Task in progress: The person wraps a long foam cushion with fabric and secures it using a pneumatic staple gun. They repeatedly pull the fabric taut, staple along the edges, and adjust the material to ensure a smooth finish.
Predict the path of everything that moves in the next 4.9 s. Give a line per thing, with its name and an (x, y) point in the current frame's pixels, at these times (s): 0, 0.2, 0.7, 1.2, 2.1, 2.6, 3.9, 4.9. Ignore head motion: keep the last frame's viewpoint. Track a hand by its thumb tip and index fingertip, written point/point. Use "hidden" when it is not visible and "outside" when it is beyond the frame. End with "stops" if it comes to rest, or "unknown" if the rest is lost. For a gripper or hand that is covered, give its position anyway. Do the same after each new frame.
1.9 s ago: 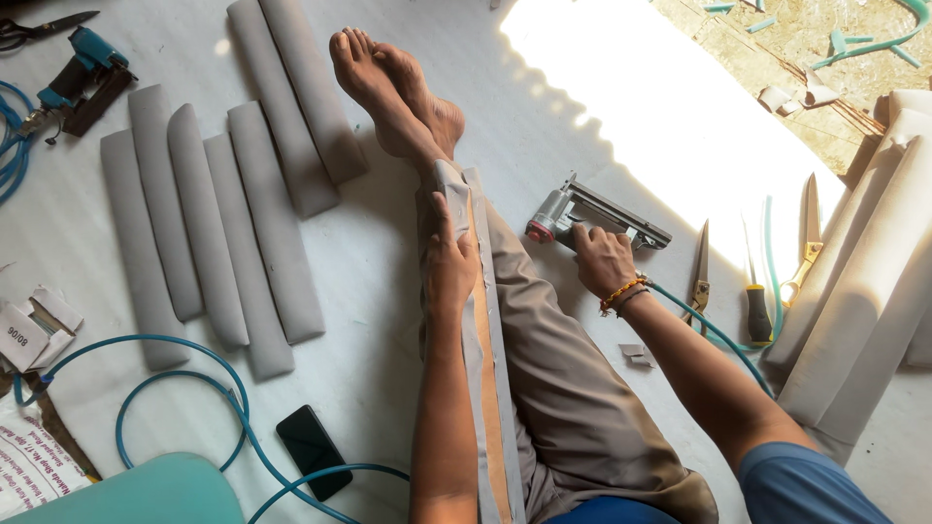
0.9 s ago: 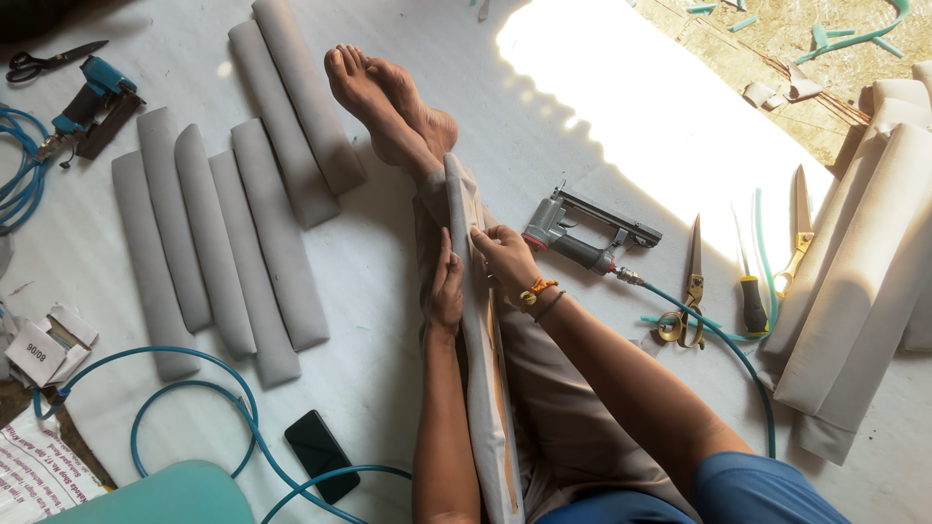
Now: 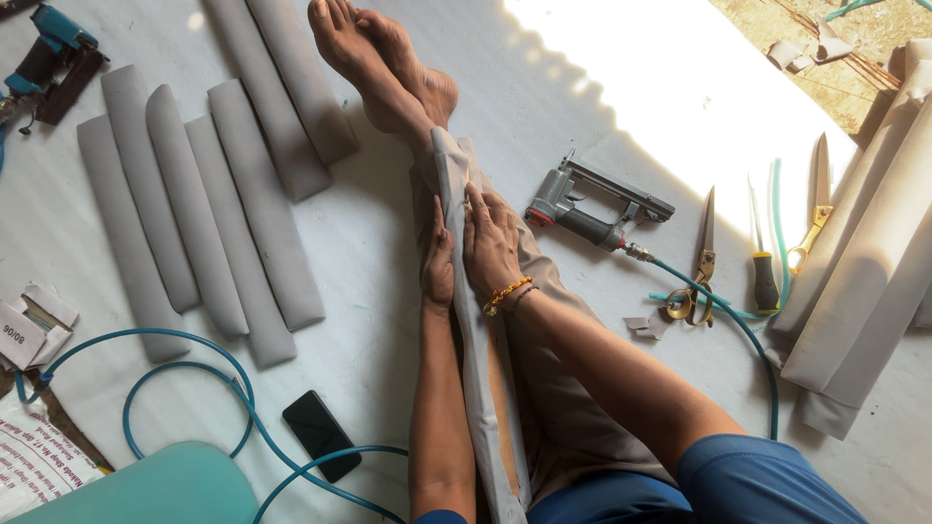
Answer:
long padded board wrapped in grey fabric: (482, 332) (482, 333) (467, 311) (461, 285) (470, 306) (482, 313) (480, 315) (490, 323)
grey pneumatic staple gun with red cap: (590, 205) (590, 205) (590, 205) (590, 205) (590, 205) (590, 205) (590, 205) (563, 191)
left hand: (443, 227)/(438, 196) (445, 226)/(437, 196) (453, 214)/(434, 181) (452, 206)/(432, 173) (451, 207)/(436, 177) (415, 213)/(444, 180) (467, 220)/(448, 182) (470, 234)/(453, 191)
right hand: (469, 218)/(472, 186) (469, 220)/(470, 188) (461, 213)/(462, 177) (457, 210)/(457, 170) (471, 228)/(455, 174) (466, 235)/(456, 182) (470, 249)/(456, 192) (565, 210)/(571, 188)

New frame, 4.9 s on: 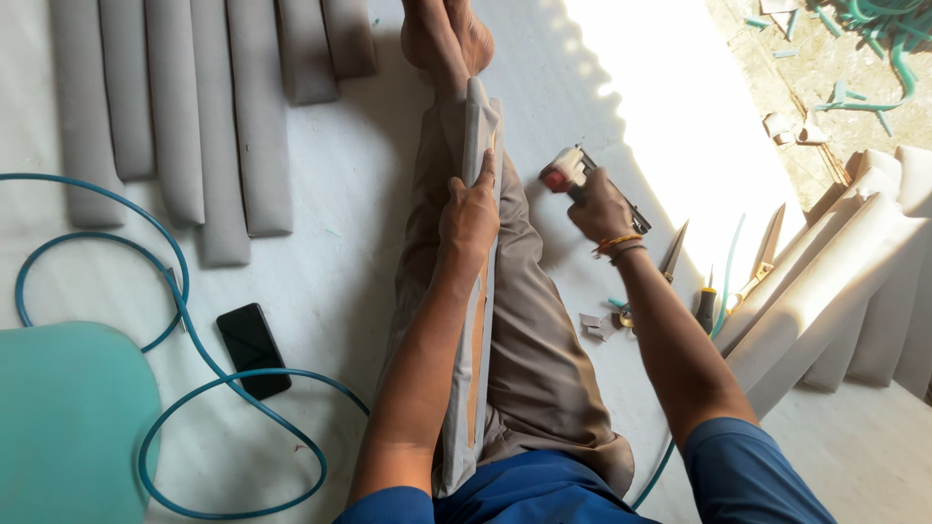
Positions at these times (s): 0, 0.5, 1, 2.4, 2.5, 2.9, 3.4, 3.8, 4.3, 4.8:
grey pneumatic staple gun with red cap: (585, 183) (546, 152) (557, 149) (592, 203) stops
left hand: (486, 195)/(486, 145) (487, 193)/(488, 165) (488, 196)/(493, 159) (458, 203)/(472, 181) (463, 204)/(473, 181) (461, 196)/(480, 174) (476, 192)/(472, 160) (500, 210)/(503, 171) (471, 164)/(472, 132) (493, 188)/(494, 150)
right hand: (576, 203)/(590, 184) (566, 176)/(568, 165) (578, 167)/(581, 151) (496, 190)/(493, 212) (502, 183)/(498, 204) (504, 185)/(505, 196) (506, 181)/(505, 193) (501, 184)/(503, 185) (503, 178)/(502, 192) (499, 174)/(496, 184)

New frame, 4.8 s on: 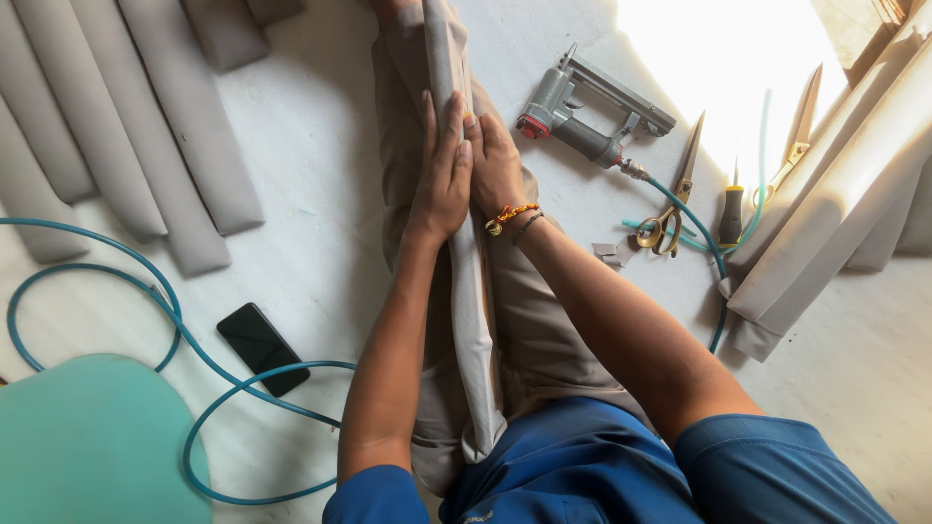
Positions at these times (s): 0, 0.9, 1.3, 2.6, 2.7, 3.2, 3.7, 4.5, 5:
long padded board wrapped in grey fabric: (466, 240) (464, 233) (458, 223) (455, 251) (451, 251) (459, 245) (453, 248) (447, 245) (452, 236)
grey pneumatic staple gun with red cap: (587, 115) (590, 101) (537, 102) (581, 69) (587, 82) (573, 124) stops
left hand: (461, 142)/(453, 96) (452, 158)/(445, 106) (445, 150)/(436, 95) (451, 157)/(432, 100) (453, 149)/(429, 93) (460, 137)/(406, 91) (456, 134)/(403, 88) (449, 120)/(409, 87) (398, 142)/(422, 122)
right hand: (469, 120)/(470, 132) (570, 130)/(586, 97) (562, 132)/(556, 108) (587, 107)/(582, 66) (580, 112)/(574, 92) (473, 181)/(473, 166) (450, 182)/(451, 185) (447, 156)/(452, 159) (467, 142)/(470, 159)

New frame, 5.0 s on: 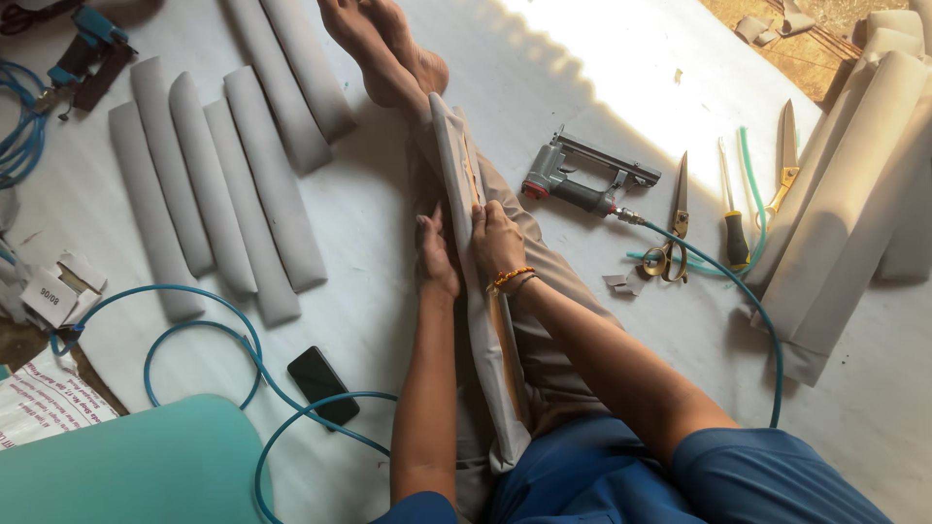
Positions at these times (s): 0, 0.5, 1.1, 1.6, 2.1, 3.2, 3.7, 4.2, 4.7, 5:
long padded board wrapped in grey fabric: (479, 284) (479, 274) (476, 269) (475, 265) (477, 261) (474, 283) (468, 285) (474, 280) stops
grey pneumatic staple gun with red cap: (582, 175) (582, 175) (582, 175) (582, 175) (582, 175) (576, 174) (562, 172) (502, 214) (505, 217) (526, 208)
left hand: (427, 214)/(449, 198) (439, 241)/(451, 212) (456, 244)/(444, 214) (431, 241)/(433, 210) (458, 234)/(448, 206) (465, 246)/(455, 212) (463, 249)/(448, 213) (466, 248)/(449, 210) (468, 251)/(448, 209) (475, 248)/(448, 210)
right hand: (478, 205)/(485, 219) (471, 213)/(484, 224) (475, 213)/(487, 226) (475, 213)/(487, 226) (474, 213)/(486, 226) (540, 193)/(557, 182) (564, 194)/(570, 167) (517, 233)/(514, 218) (519, 241)/(522, 227) (540, 230)/(542, 202)

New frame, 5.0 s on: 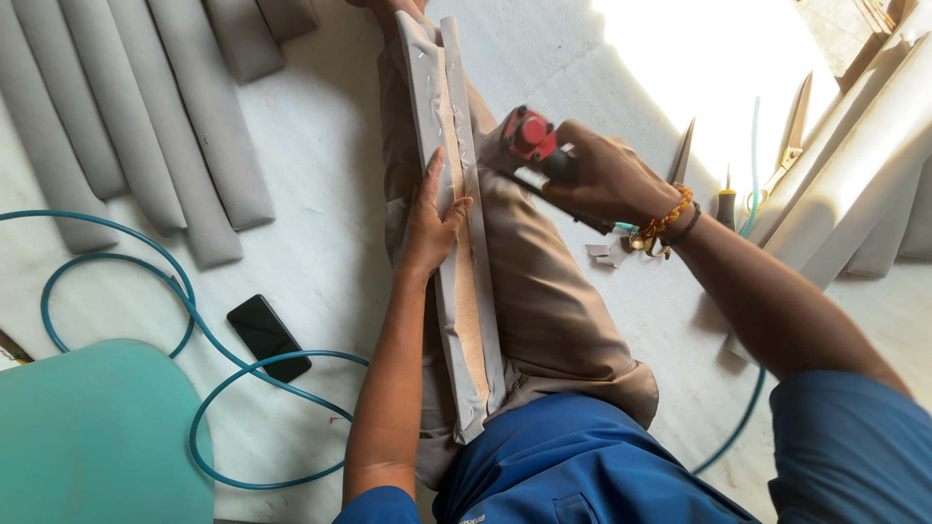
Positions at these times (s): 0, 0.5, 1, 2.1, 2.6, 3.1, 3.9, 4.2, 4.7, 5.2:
grey pneumatic staple gun with red cap: (536, 160) (586, 138) (582, 152) (582, 152) (582, 152) (582, 152) (582, 152) (582, 152) (582, 146) (524, 166)
left hand: (467, 199)/(438, 147) (480, 263)/(448, 200) (495, 270)/(438, 198) (468, 259)/(445, 181) (460, 248)/(434, 174) (449, 232)/(439, 186) (457, 220)/(439, 175) (458, 221)/(454, 176) (462, 223)/(458, 175) (462, 220)/(467, 180)
right hand: (552, 191)/(557, 157) (569, 175)/(574, 149) (471, 187)/(473, 197) (466, 179)/(478, 194) (461, 174)/(470, 190) (465, 187)/(476, 202) (464, 185)/(474, 200) (468, 184)/(478, 196) (560, 184)/(575, 156) (549, 202)/(540, 168)

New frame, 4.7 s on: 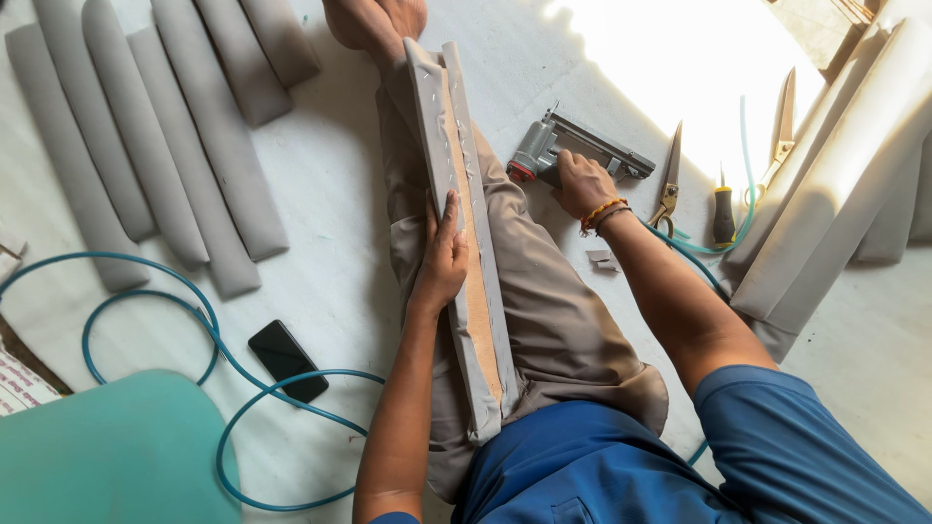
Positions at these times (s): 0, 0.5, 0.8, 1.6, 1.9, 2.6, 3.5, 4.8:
grey pneumatic staple gun with red cap: (571, 154) (511, 175) (502, 194) (501, 205) (532, 150) (588, 141) stops
left hand: (459, 234)/(451, 189) (459, 231)/(461, 193) (459, 231)/(460, 198) (459, 232)/(427, 187) (463, 231)/(419, 189) (470, 288)/(449, 248) (450, 293)/(446, 254) (445, 295)/(452, 265)
right hand: (553, 191)/(565, 163) (535, 204)/(525, 174) (519, 222)/(523, 205) (527, 237)/(524, 218) (545, 187)/(552, 158) (543, 199)/(544, 183) (471, 259)/(483, 276) (463, 269)/(475, 289)

